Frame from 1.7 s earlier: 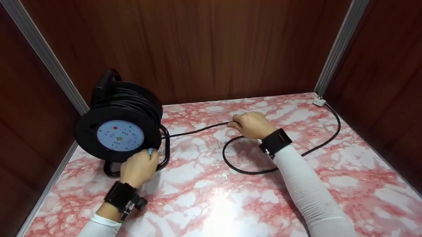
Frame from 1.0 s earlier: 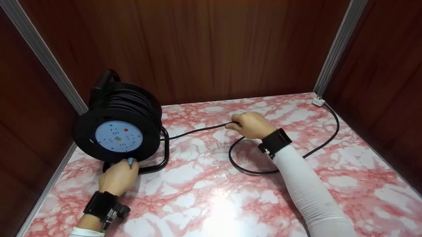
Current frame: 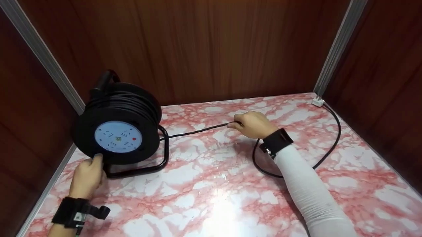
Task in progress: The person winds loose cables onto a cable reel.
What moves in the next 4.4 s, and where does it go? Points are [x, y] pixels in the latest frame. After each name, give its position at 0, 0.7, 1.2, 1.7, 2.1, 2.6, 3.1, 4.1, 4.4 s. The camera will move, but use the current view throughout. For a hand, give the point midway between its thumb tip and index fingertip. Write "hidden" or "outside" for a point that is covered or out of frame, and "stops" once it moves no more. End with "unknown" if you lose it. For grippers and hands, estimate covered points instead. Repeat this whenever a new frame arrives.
black power cable with white plug: [237, 122] [237, 123] [236, 124] [234, 126] [233, 125] [233, 125] [233, 126] [230, 129] [229, 128]
left hand: [105, 159] [85, 137] [92, 124] [105, 119] [116, 118] [141, 123] [160, 140] [149, 159] [134, 163]

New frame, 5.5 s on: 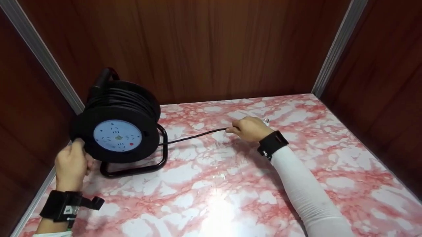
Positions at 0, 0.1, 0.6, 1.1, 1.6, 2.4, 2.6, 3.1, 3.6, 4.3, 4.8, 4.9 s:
black power cable with white plug: [214, 130] [214, 131] [205, 135] [195, 141] [187, 146] [176, 151] [171, 152] [155, 158] hidden hidden [78, 110] [82, 107]
left hand: [88, 145] [86, 140] [90, 122] [108, 117] [136, 121] [158, 147] [156, 151] [141, 160] [119, 162] [84, 136] [103, 118] [110, 117]
right hand: [235, 129] [234, 130] [230, 134] [220, 140] [209, 145] [181, 146] [176, 146] [170, 147] stops

